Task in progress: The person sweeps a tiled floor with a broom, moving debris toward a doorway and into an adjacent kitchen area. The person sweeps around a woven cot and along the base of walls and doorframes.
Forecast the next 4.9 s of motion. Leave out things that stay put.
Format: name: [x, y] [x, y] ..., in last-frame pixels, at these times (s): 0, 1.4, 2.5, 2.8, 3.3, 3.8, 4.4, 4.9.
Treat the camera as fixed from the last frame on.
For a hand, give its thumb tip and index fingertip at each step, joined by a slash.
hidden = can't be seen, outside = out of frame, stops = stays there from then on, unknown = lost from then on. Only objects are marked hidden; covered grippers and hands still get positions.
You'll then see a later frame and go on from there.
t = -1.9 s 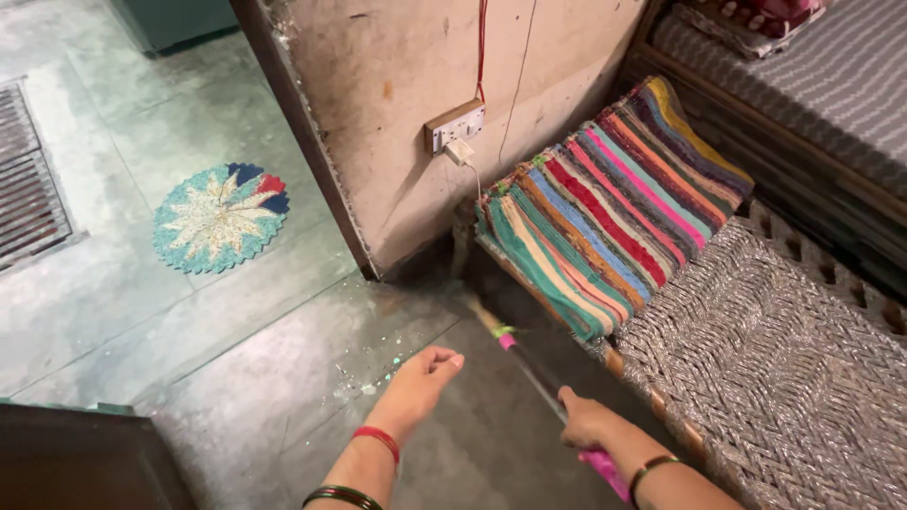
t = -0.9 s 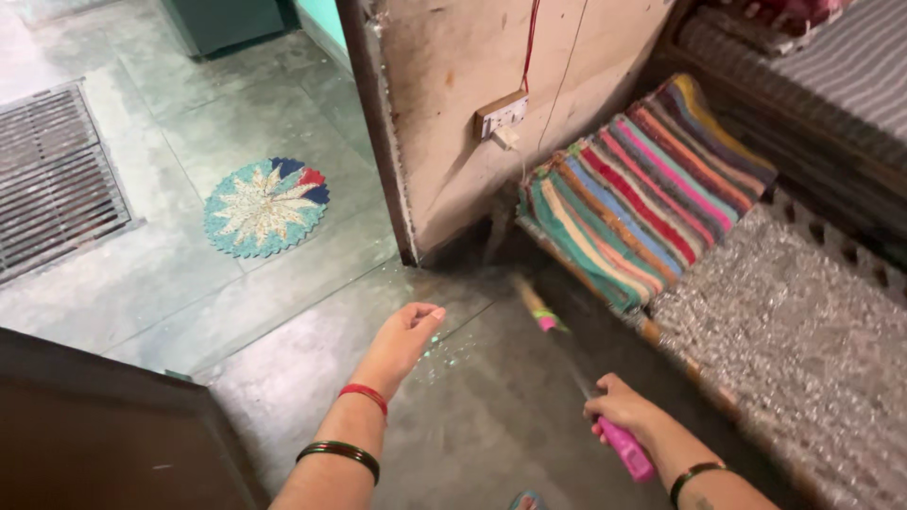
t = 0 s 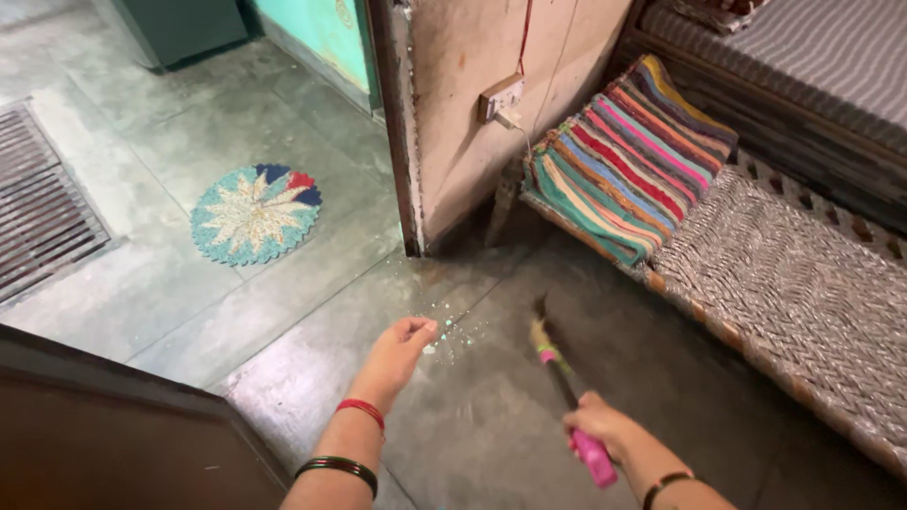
grass broom with pink-ended handle: [561, 382] [684, 370] [644, 357] [571, 373] [591, 355] [630, 340] [576, 295] [562, 343]
left hand: [432, 324]/[433, 325] [603, 346]/[591, 349] [567, 340]/[558, 341] [545, 362]/[533, 359] [505, 402]/[502, 399] [591, 331]/[578, 338] [584, 309]/[574, 318] [558, 371]/[550, 370]
right hand: [563, 426]/[574, 404] [673, 401]/[681, 393] [643, 393]/[649, 389] [586, 393]/[591, 392] [561, 356]/[561, 358] [594, 324]/[597, 324] [576, 327]/[581, 313] [586, 365]/[586, 357]

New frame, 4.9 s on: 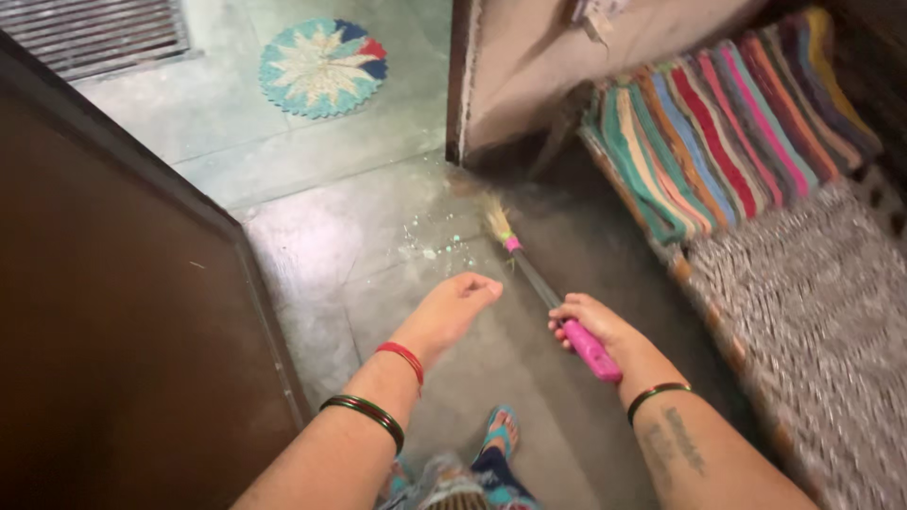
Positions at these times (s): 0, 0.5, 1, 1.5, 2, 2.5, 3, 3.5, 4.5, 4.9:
grass broom with pink-ended handle: [539, 283] [513, 338] [501, 342] [459, 307] [412, 312] [407, 340] [391, 293] [414, 304] [518, 245] [524, 222]
left hand: [498, 288]/[497, 289] [399, 335]/[411, 335] [352, 322]/[371, 318] [339, 321]/[356, 317] [321, 313]/[336, 309] [292, 303]/[311, 300] [303, 293]/[322, 289] [328, 292]/[344, 290] [471, 192]/[476, 194] [519, 151]/[520, 159]
right hand: [551, 312]/[558, 307] [503, 359]/[507, 365] [472, 348]/[473, 354] [446, 338]/[444, 345] [388, 330]/[393, 335] [348, 324]/[347, 325] [369, 313]/[371, 321] [401, 325]/[405, 328] [495, 255]/[497, 261] [515, 204]/[518, 208]

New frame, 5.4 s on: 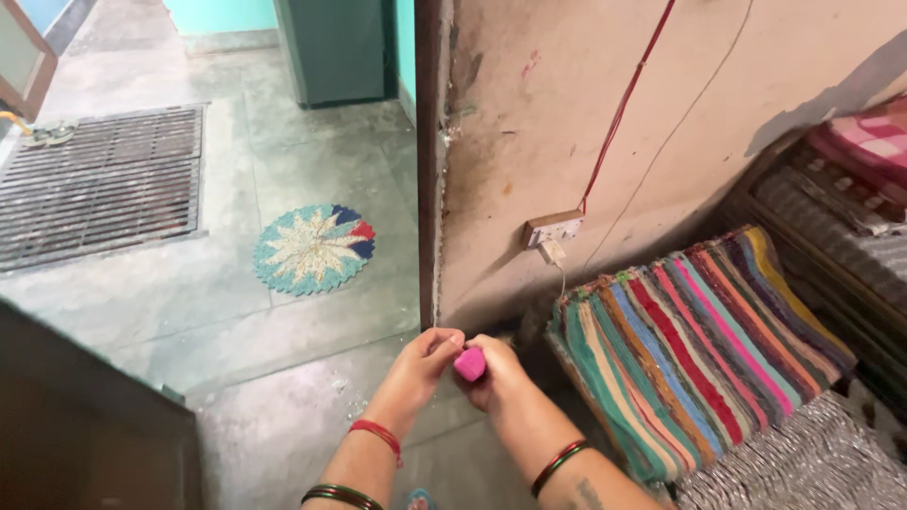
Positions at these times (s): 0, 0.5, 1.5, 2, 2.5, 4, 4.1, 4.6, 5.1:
grass broom with pink-ended handle: [471, 364] [457, 270] [511, 291] [539, 289] [532, 297] [468, 412] [469, 437] [496, 491] [443, 509]
left hand: [457, 340]/[463, 343] [447, 233]/[458, 244] [440, 275]/[440, 282] [480, 259]/[476, 266] [470, 262]/[465, 270] [439, 333]/[438, 332] [437, 351]/[435, 350] [381, 413]/[383, 411] [311, 434]/[321, 428]
right hand: [468, 343]/[468, 343] [462, 262]/[460, 259] [481, 288]/[504, 295] [526, 281]/[539, 289] [536, 281]/[554, 287] [452, 443]/[461, 445] [462, 470]/[471, 464] outside outside

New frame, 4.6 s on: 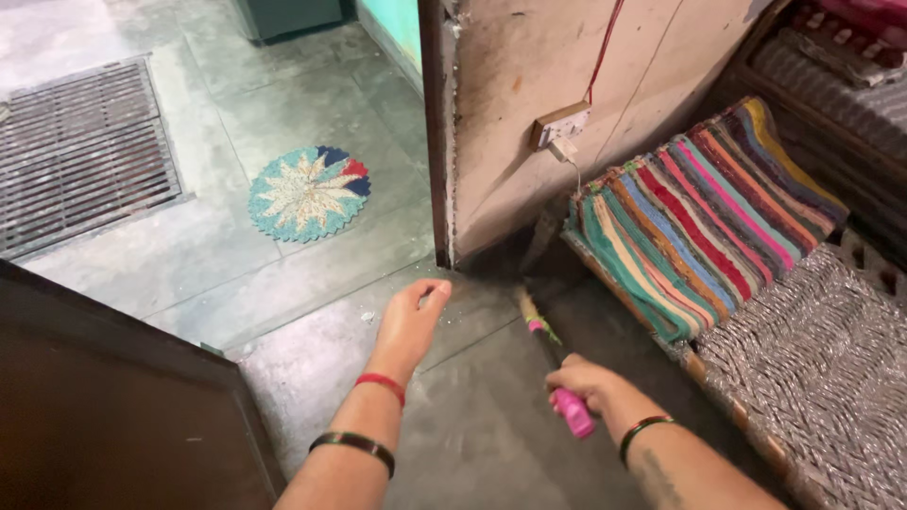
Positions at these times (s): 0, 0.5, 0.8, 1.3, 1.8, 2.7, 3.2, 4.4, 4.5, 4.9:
grass broom with pink-ended handle: [548, 354] [504, 377] [485, 400] [487, 390] [454, 376] [469, 301] [465, 302] [387, 359] [402, 358] [415, 328]
left hand: [445, 287]/[442, 290] [385, 313]/[389, 312] [386, 335]/[395, 334] [361, 331]/[370, 328] [339, 316]/[353, 318] [395, 258]/[397, 266] [369, 273]/[372, 280] [238, 413]/[253, 407] [257, 402]/[272, 397] [300, 366]/[313, 364]
right hand: [546, 390]/[552, 379] [512, 415]/[520, 401] [476, 433]/[484, 437] [478, 424]/[487, 423] [468, 410]/[477, 395] [484, 321]/[487, 311] [473, 331]/[477, 324] [384, 387]/[386, 388] [387, 385]/[389, 386] [435, 361]/[437, 347]

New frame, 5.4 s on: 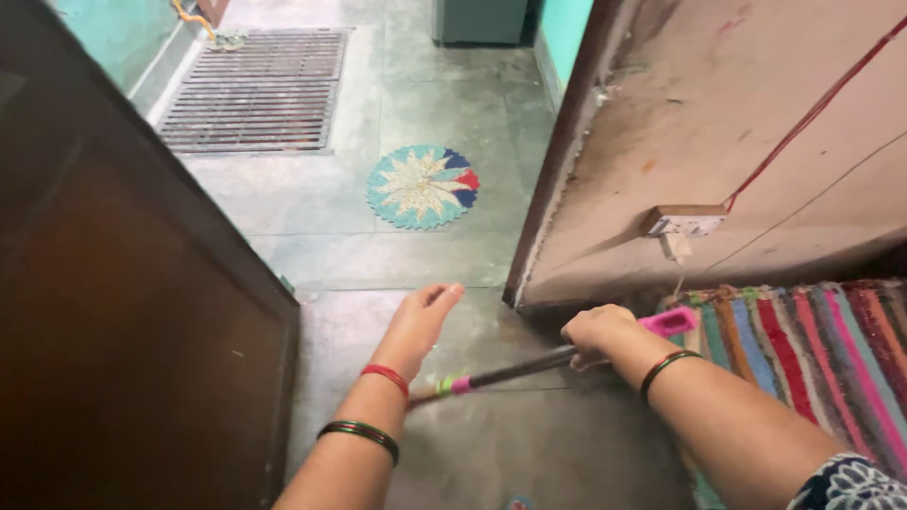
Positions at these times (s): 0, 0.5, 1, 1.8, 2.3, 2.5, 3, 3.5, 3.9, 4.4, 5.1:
grass broom with pink-ended handle: [524, 368] [567, 322] [581, 328] [552, 355] [531, 352] [524, 370] [504, 351] [493, 322] [432, 367] [438, 298] [400, 284]
left hand: [456, 291]/[457, 294] [484, 262]/[480, 268] [495, 257]/[490, 264] [480, 264]/[475, 269] [462, 270]/[458, 276] [455, 273]/[450, 277] [430, 279]/[426, 284] [366, 265]/[367, 270] [344, 229]/[351, 236] [309, 217]/[320, 224] [252, 228]/[264, 236]
right hand: [579, 370]/[576, 347] [621, 321]/[616, 312] [642, 310]/[627, 301] [609, 343]/[589, 325] [571, 331]/[567, 328] [579, 357]/[567, 342] [556, 348]/[546, 331] [535, 323]/[534, 319] [481, 354]/[472, 336] [481, 306]/[482, 293] [438, 286]/[436, 275]

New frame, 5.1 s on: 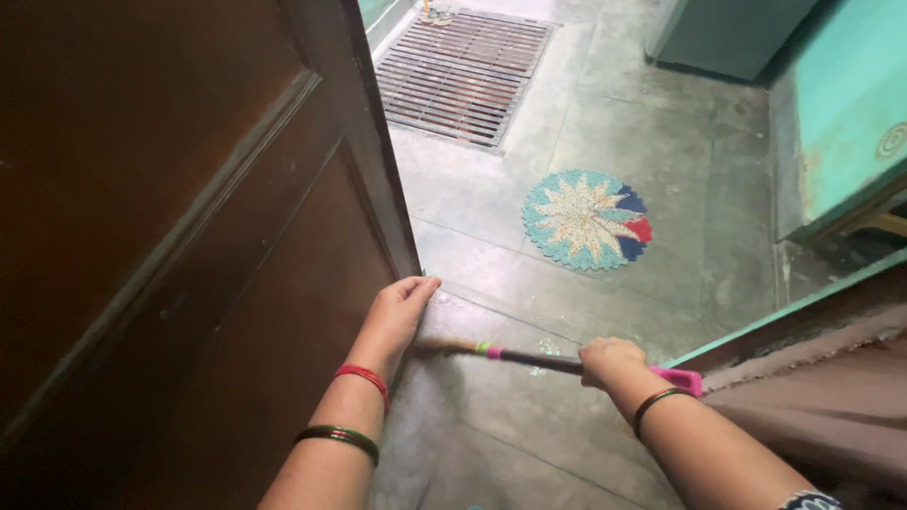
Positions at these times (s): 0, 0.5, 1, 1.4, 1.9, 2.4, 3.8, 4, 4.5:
grass broom with pink-ended handle: [546, 363] [557, 348] [579, 313] [531, 304] [538, 291] [562, 301] [559, 364] [541, 366] [531, 356]
left hand: [435, 280]/[440, 285] [465, 270]/[467, 276] [467, 267]/[469, 272] [456, 285]/[459, 291] [453, 276]/[458, 281] [446, 286]/[447, 292] [451, 279]/[456, 287] [448, 286]/[453, 293] [438, 294]/[444, 303]
right hand: [589, 387]/[589, 369] [594, 375]/[599, 359] [625, 328]/[622, 317] [561, 302]/[561, 304] [573, 286]/[574, 290] [595, 298]/[595, 303] [624, 378]/[622, 367] [594, 385]/[590, 371] [577, 382]/[572, 359]

